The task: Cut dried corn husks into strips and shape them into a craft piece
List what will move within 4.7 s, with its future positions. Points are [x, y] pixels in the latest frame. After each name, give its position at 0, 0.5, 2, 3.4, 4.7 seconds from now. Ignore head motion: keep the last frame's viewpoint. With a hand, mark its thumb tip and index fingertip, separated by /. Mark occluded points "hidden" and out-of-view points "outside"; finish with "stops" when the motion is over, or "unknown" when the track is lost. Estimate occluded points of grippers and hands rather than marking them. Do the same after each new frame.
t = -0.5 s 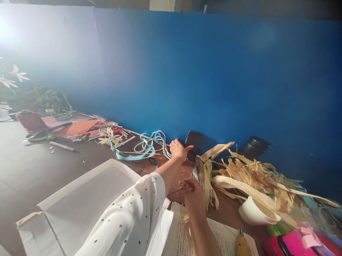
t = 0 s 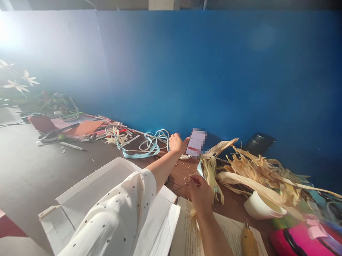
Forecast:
left hand: [187, 138]/[179, 135] [186, 173]/[188, 172] [187, 178]/[187, 180] [182, 181]/[185, 182] [184, 178]/[184, 180]
right hand: [190, 177]/[189, 179] [192, 175]/[195, 172] [188, 180]/[188, 179] [186, 180]/[185, 179] [187, 177]/[186, 175]

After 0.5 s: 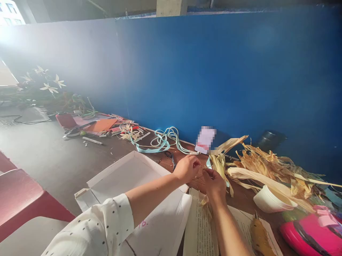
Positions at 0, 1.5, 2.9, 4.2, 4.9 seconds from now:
left hand: [197, 166]/[199, 166] [199, 171]/[198, 173] [194, 174]/[196, 175] [195, 171]/[196, 172] [197, 171]/[197, 173]
right hand: [203, 169]/[205, 167] [200, 173]/[199, 173] [198, 173]/[196, 172] [198, 170]/[198, 169] [200, 168]/[200, 166]

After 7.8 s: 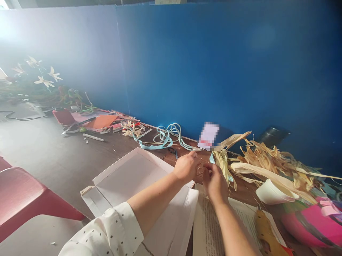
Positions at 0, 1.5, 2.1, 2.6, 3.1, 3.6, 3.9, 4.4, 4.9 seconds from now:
left hand: [199, 163]/[196, 168] [198, 163]/[201, 164] [198, 165]/[196, 167] [198, 164]/[199, 167] [197, 164]/[199, 166] [199, 164]/[200, 167] [199, 164]/[202, 165] [199, 165]/[201, 165] [199, 161]/[201, 162]

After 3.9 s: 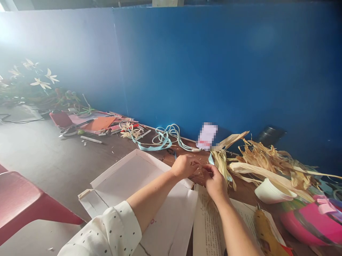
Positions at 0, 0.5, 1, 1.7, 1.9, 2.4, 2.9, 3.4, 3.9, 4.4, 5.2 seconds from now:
thin corn husk craft piece on wire: [202, 167] [202, 167] [203, 165] [203, 168] [202, 168] [204, 168] [208, 172] [207, 168] [207, 168] stops
left hand: [198, 165]/[201, 165] [199, 165]/[200, 166] [198, 162]/[200, 162] [197, 166]/[198, 168] [196, 166]/[196, 168] [200, 164]/[199, 167] [206, 163]/[205, 165] [202, 166]/[204, 166] stops
right hand: [203, 168]/[202, 168] [203, 168]/[201, 168] [205, 168]/[204, 166] [203, 167]/[202, 167] [203, 168]/[201, 168] [202, 166]/[203, 164] [207, 166]/[208, 162] [207, 166]/[208, 163] [207, 166]/[208, 163] [208, 167]/[206, 166] [207, 170]/[203, 167]

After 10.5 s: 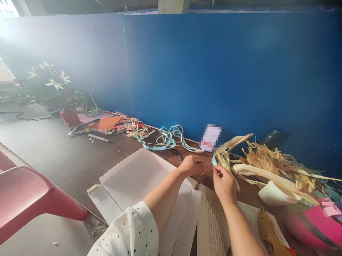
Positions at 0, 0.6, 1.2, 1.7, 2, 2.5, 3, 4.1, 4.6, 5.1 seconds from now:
left hand: [205, 165]/[208, 163] [208, 166]/[210, 163] [206, 168]/[207, 168] [206, 168]/[206, 170] [206, 169]/[205, 171] [206, 166]/[202, 172] [204, 169]/[205, 172] [203, 165]/[204, 167] [205, 164]/[203, 167] [204, 164]/[201, 168]

